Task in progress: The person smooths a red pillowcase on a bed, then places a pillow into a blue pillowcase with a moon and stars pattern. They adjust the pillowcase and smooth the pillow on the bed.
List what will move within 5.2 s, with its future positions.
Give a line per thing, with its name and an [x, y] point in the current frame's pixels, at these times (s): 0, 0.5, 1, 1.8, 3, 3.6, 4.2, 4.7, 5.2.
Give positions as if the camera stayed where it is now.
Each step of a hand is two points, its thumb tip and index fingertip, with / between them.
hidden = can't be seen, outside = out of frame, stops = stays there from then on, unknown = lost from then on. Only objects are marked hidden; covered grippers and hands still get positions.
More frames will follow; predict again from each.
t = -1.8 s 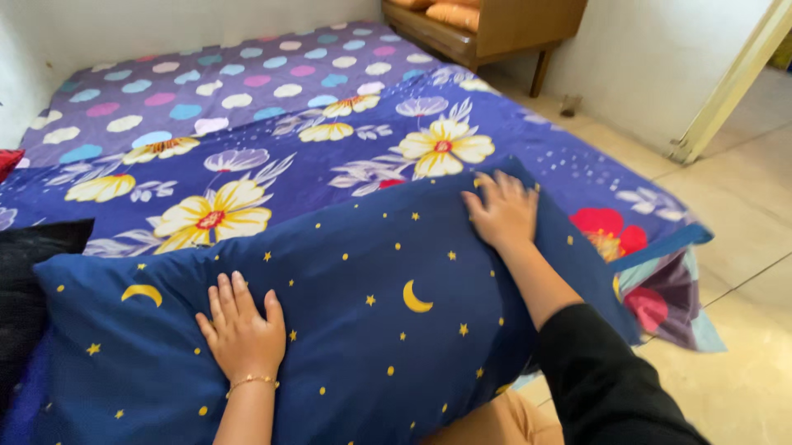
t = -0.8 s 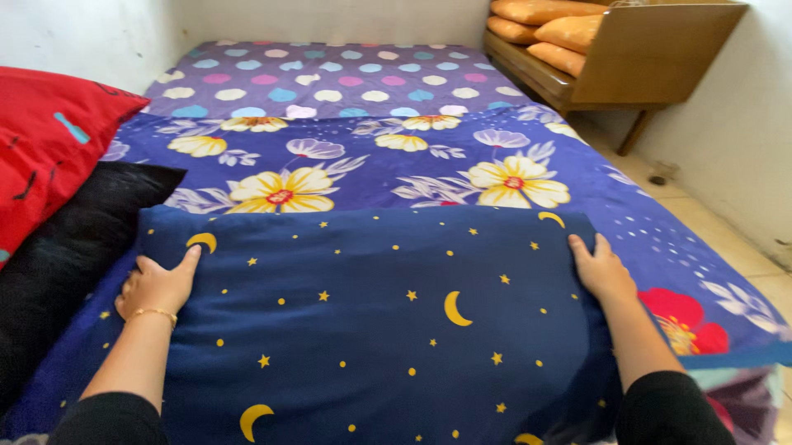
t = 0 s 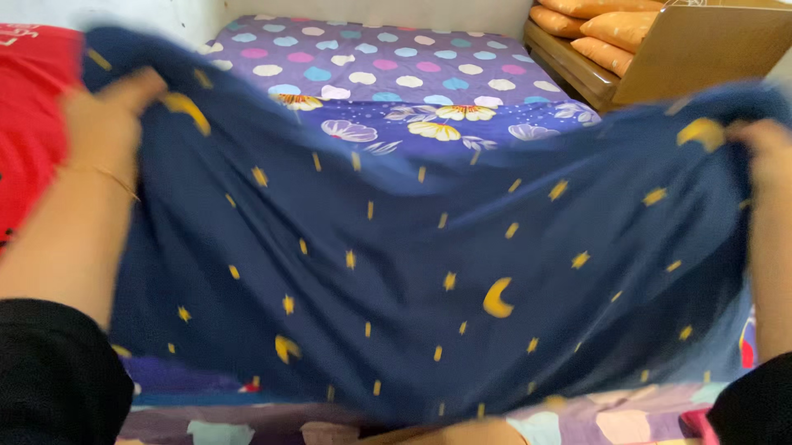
pillow in navy moon-and-stars pillowcase: [421, 272] [408, 281] [410, 281] [430, 290] [409, 277] [407, 307] stops
left hand: [155, 87]/[143, 77] [140, 223]/[132, 198] [358, 261]/[349, 212] [356, 262]/[349, 219] [237, 158]/[241, 137] [370, 243]/[346, 228] [377, 291]/[354, 248] [219, 265]/[175, 263] [375, 284]/[353, 248]
right hand: [694, 184]/[693, 179] [696, 265]/[703, 237] [418, 291]/[417, 243] [391, 276]/[394, 230] [628, 151]/[622, 151] [456, 258]/[471, 217] [405, 285]/[413, 248] [528, 228]/[551, 209] [469, 233]/[481, 209]

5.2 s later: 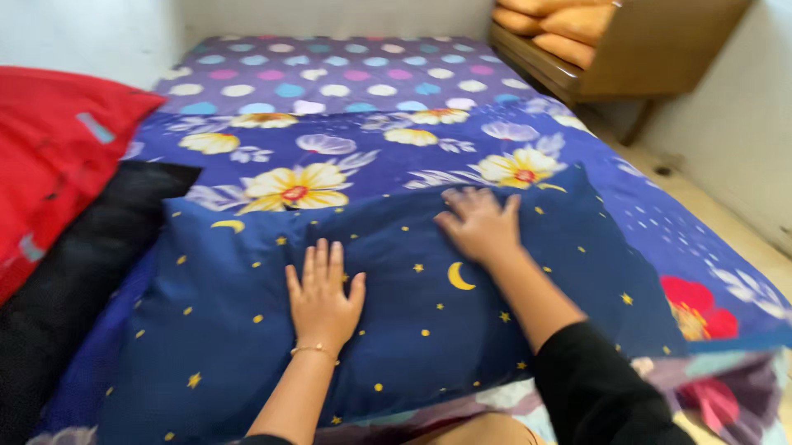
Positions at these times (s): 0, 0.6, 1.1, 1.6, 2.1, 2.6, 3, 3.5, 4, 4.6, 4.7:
left hand: [359, 278]/[334, 246] [366, 278]/[342, 246] [434, 257]/[417, 219] [249, 255]/[222, 243] [359, 241]/[335, 220] [350, 246]/[328, 227] [348, 245]/[327, 225] stops
right hand: [446, 223]/[456, 199] [519, 202]/[534, 185] [501, 221]/[515, 209] [503, 220]/[516, 209] [508, 215]/[520, 205] [441, 190]/[458, 164] [391, 243]/[399, 215] [543, 210]/[567, 200] [575, 234]/[593, 233] [519, 218]/[539, 202] [520, 220]/[540, 203]

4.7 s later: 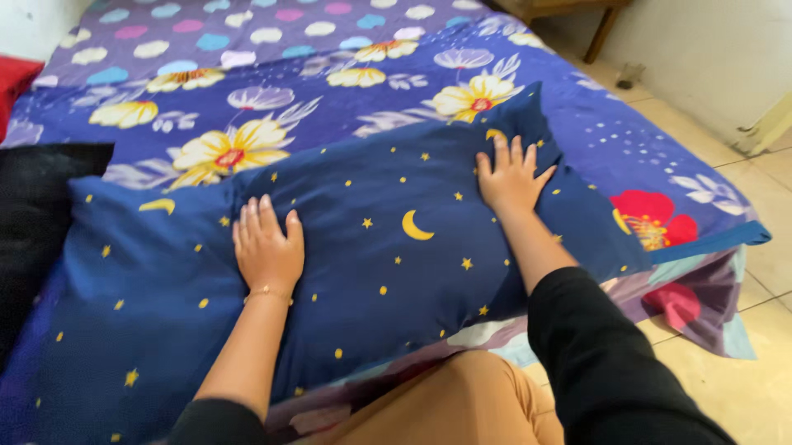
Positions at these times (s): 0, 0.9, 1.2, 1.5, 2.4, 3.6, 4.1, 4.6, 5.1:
left hand: [294, 209]/[263, 192] [183, 245]/[139, 234] [328, 239]/[302, 196] [240, 232]/[197, 207] [185, 256]/[135, 245] [185, 257]/[136, 245] [183, 261]/[139, 253] [184, 260]/[145, 257] [131, 230]/[72, 255]
right hand: [482, 155]/[501, 133] [481, 158]/[501, 137] [481, 158]/[501, 137] [480, 157]/[498, 137] [315, 204]/[322, 170] [443, 164]/[469, 149] [405, 200]/[412, 170] [369, 194]/[369, 172] [500, 132]/[524, 121]

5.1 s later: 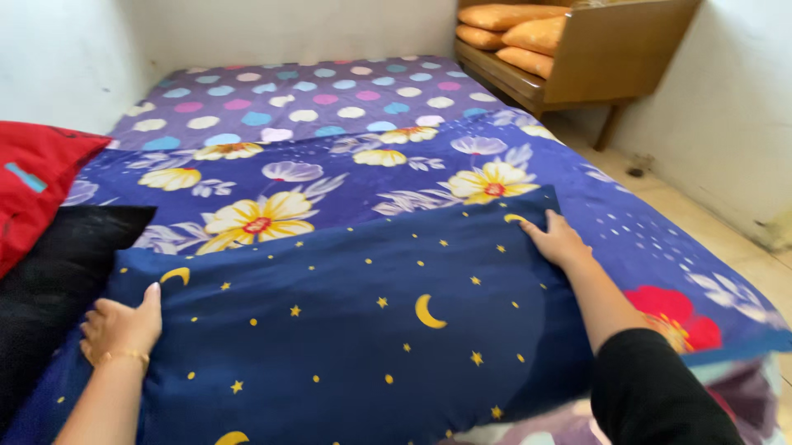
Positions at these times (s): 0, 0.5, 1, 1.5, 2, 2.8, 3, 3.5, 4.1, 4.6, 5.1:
pillow in navy moon-and-stars pillowcase: [353, 328] [368, 327] [356, 139] [373, 326] stops
left hand: [158, 287]/[99, 306] [147, 232]/[139, 225] [52, 271]/[53, 254] [94, 313]/[104, 299] [327, 337]/[297, 297] [328, 305]/[295, 274] [396, 273]/[380, 245] [388, 290]/[371, 257] [381, 290]/[360, 257] [373, 294]/[350, 260] [376, 298]/[353, 262]
right hand: [526, 224]/[551, 214] [544, 191]/[542, 187] [634, 180]/[637, 165] [625, 253]/[627, 237] [466, 308]/[474, 270] [388, 268]/[400, 242] [392, 273]/[401, 240] [546, 247]/[568, 229] [536, 305]/[548, 274] [487, 246]/[505, 220] [532, 238]/[557, 224]

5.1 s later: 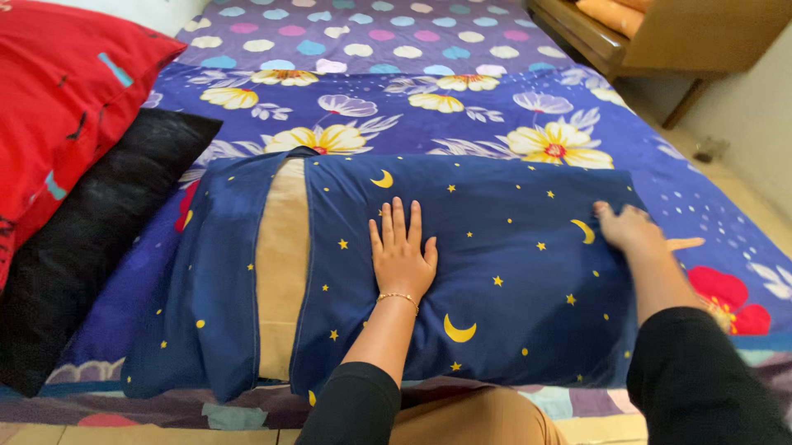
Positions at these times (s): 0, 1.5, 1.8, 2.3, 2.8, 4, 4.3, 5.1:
left hand: [432, 238]/[414, 201] [297, 216]/[289, 200] [344, 187]/[345, 163] [312, 252]/[301, 218] [355, 194]/[332, 162] [341, 224]/[328, 192] stops
right hand: [591, 197]/[618, 186] [443, 198]/[449, 178] [445, 198]/[451, 179] [446, 197]/[451, 181] [450, 198]/[455, 180] [581, 191]/[619, 180] [407, 210]/[422, 180] [554, 208]/[583, 188]

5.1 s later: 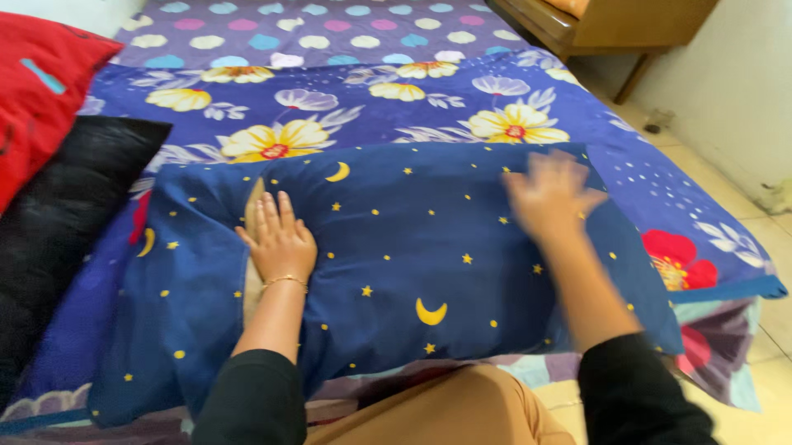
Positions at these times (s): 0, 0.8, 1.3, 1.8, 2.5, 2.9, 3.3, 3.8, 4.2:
left hand: [297, 221]/[279, 191] [293, 222]/[276, 192] [293, 226]/[278, 194] [293, 224]/[276, 193] [236, 238]/[217, 201] [286, 227]/[268, 204] [233, 232]/[197, 208] [253, 211]/[228, 183] [308, 214]/[252, 176]
right hand: [508, 183]/[534, 161] [414, 139]/[434, 100] [430, 156]/[447, 140] [465, 139]/[491, 125] [364, 198]/[373, 170] stops

